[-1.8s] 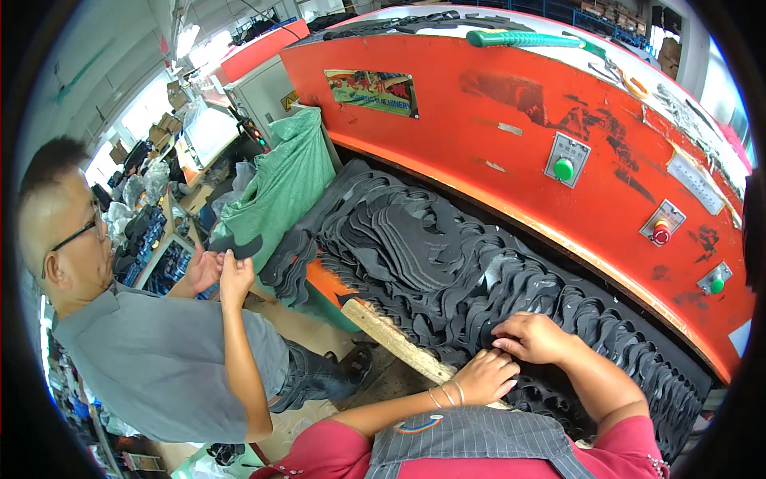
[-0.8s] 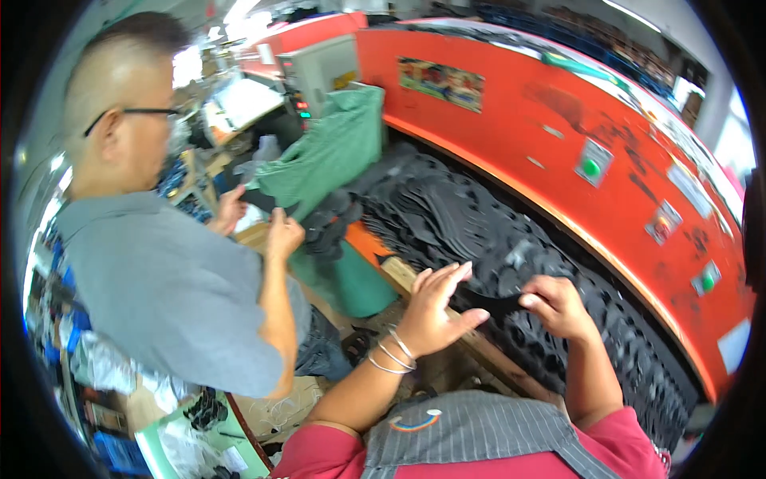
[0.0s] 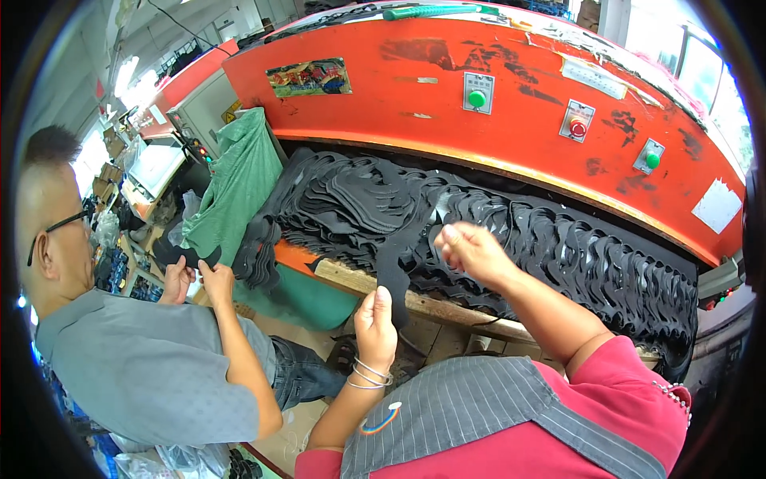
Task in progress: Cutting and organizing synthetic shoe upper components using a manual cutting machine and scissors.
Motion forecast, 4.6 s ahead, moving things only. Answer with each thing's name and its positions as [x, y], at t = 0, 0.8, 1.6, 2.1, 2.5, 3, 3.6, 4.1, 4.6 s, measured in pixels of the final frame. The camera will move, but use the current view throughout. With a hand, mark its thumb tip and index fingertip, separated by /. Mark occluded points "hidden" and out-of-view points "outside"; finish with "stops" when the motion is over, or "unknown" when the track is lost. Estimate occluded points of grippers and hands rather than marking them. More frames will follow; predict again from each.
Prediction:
wavy black fabric piece: [394, 273] [384, 259] [391, 228] hidden hidden hidden hidden hidden hidden
sliding cutting table with black sheets: [479, 228] [479, 228] [479, 228] [479, 228] [479, 228] [479, 228] [479, 228] [481, 253] [479, 225]
left hand: [385, 290]/[394, 309] [385, 268]/[387, 288] [373, 218]/[373, 238] [421, 251]/[415, 255] [470, 279]/[463, 281] [503, 142]/[497, 148] [500, 265]/[488, 270] [481, 306]/[471, 310] [475, 200]/[470, 203]
right hand: [437, 236]/[434, 254] [428, 288]/[429, 299] [462, 294]/[464, 295] [486, 320]/[490, 313] [507, 285]/[506, 278] [679, 147]/[689, 145] [595, 255]/[605, 240] [515, 340]/[522, 321] [524, 215]/[521, 210]

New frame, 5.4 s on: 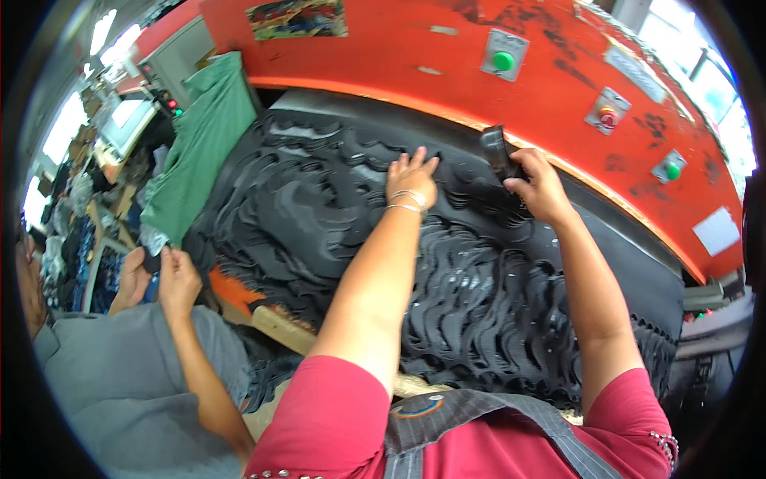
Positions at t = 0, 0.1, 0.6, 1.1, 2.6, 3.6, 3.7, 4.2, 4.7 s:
curved metal cutting die: [503, 162] [567, 169] [624, 317] [577, 353] [535, 356] stops
stack of wavy black fabric pieces: hidden hidden [625, 350] [534, 418] [509, 427] [426, 349] [408, 346] [388, 355] [381, 354]
left hand: [425, 180]/[433, 157] [425, 180]/[431, 158] [584, 271]/[577, 250] [548, 432]/[555, 385] [473, 462]/[483, 393] [388, 342]/[365, 315] [352, 336]/[323, 312] [344, 344]/[321, 326] [326, 370]/[335, 355]
right hand: [516, 186]/[518, 161] [573, 183]/[578, 162] [639, 339]/[638, 317] [515, 426]/[519, 414] [512, 437]/[502, 447] [479, 344]/[489, 316] [460, 342]/[478, 311] [432, 359]/[464, 329] [457, 380]/[465, 367]

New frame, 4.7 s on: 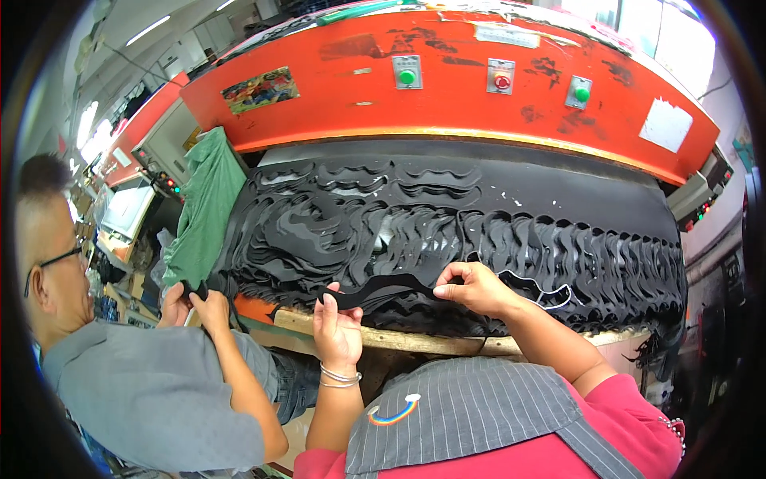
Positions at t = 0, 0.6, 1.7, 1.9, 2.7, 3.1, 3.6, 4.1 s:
wavy black fabric piece: [383, 286] [410, 299] [377, 310] [365, 312] [349, 314] [347, 311] [343, 307] [344, 293]
left hand: [330, 297]/[336, 288] [382, 300]/[399, 317] [375, 321]/[379, 328] [363, 321]/[362, 339] [342, 319]/[346, 335] [352, 325]/[351, 343] [324, 310]/[335, 318] [336, 310]/[350, 308]
right hand: [436, 293]/[441, 285] [433, 333]/[430, 328] [361, 261]/[373, 276] [339, 269]/[357, 282] [351, 308]/[357, 320] [357, 310]/[367, 314] [365, 317]/[368, 315] [376, 317]/[370, 311]

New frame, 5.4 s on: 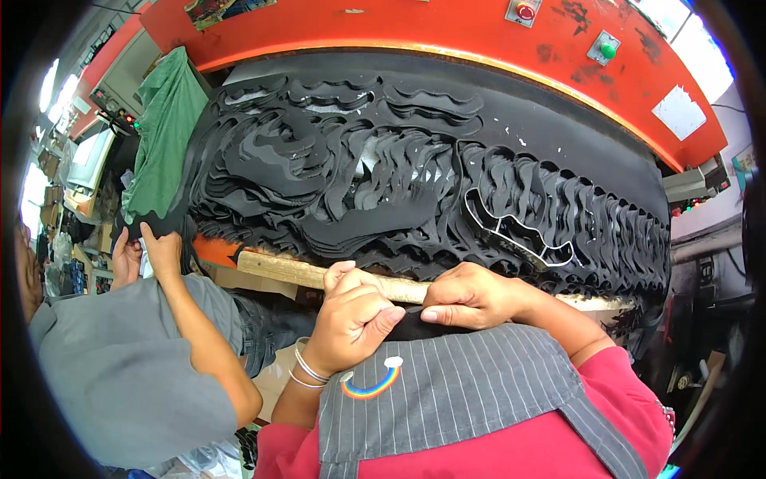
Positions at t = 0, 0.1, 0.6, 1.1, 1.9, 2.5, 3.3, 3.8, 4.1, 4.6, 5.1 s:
wavy black fabric piece: [410, 322] [411, 320] [371, 251] [425, 233] [408, 197] hidden hidden hidden hidden hidden hidden
orange-handled scissors: hidden hidden hidden hidden hidden hidden hidden outside outside outside [623, 103]
left hand: [404, 314]/[386, 314] [400, 315]/[384, 321] [337, 270]/[347, 282] [412, 284]/[412, 289] [354, 222]/[341, 218] [405, 91]/[401, 89] [408, 105]/[405, 90] [407, 109]/[401, 92] [402, 113]/[391, 92] [415, 123]/[403, 105] [419, 82]/[411, 63]
right hand: [427, 322]/[438, 315] [428, 322]/[441, 320] [475, 226]/[464, 229] [427, 240]/[411, 252] [448, 130]/[455, 135] [438, 88]/[438, 88] [436, 89]/[436, 84] [463, 56]/[458, 55] outside outside [628, 132]/[617, 119]

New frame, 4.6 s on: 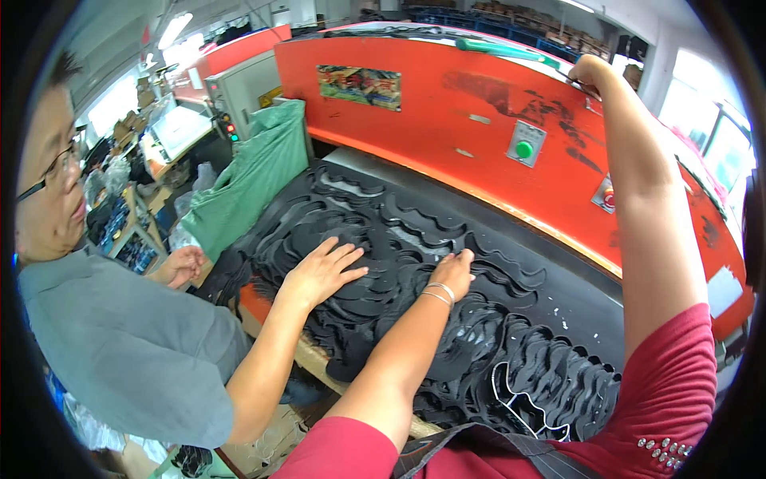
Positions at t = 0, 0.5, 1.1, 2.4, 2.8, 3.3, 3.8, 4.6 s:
orange-handled scissors: [583, 84] [645, 301] [637, 381] [615, 333] [549, 293] [563, 279] [552, 270] [543, 261]
left hand: [467, 277]/[463, 258] [484, 247]/[484, 227] [534, 420]/[532, 417] [501, 264]/[497, 251] [497, 263]/[498, 248] [510, 254]/[509, 251] stops
right hand: [556, 80]/[572, 89] [640, 328]/[636, 314] [631, 384]/[625, 389] [604, 341]/[614, 338] [543, 306]/[562, 298] [565, 294]/[577, 277] [555, 281]/[564, 273] [544, 271]/[555, 271]

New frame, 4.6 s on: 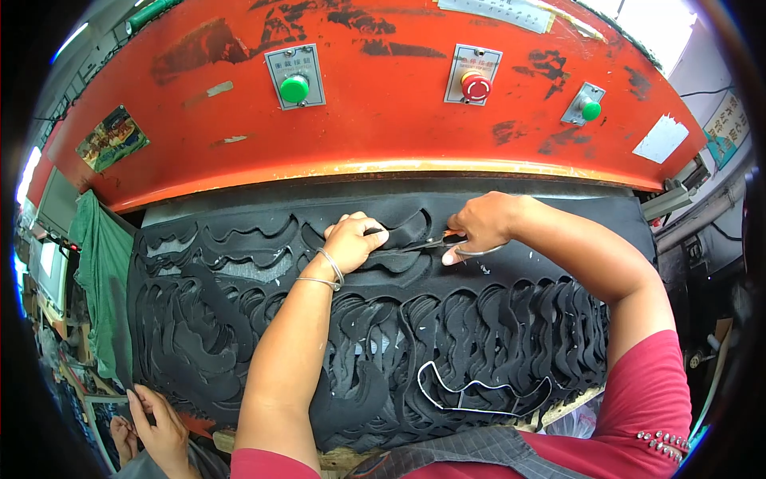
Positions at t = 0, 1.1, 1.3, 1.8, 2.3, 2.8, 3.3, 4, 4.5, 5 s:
orange-handled scissors: [440, 242] [426, 244] [438, 243] [412, 241] [402, 244] [393, 243] [379, 243] [383, 244] [410, 222] [373, 241]
wavy black fabric piece: [399, 232] [399, 230] [398, 228] [391, 226] [393, 215] [362, 199] [385, 210] [389, 202] [379, 193] [389, 202]
left hand: [386, 238]/[382, 235] [379, 231]/[377, 232] [380, 232]/[378, 231] [381, 225]/[380, 225] [383, 218]/[380, 219] [365, 193]/[366, 196] [379, 206]/[376, 205] [385, 199]/[384, 199] [378, 189]/[377, 191] [385, 198]/[383, 200]
right hand: [447, 265]/[466, 237] [436, 269]/[447, 232] [449, 270]/[460, 232] [420, 269]/[438, 232] [406, 275]/[418, 235] [404, 274]/[420, 230] [382, 267]/[397, 230] [387, 274]/[410, 242] [416, 255]/[435, 218] [367, 268]/[397, 239]

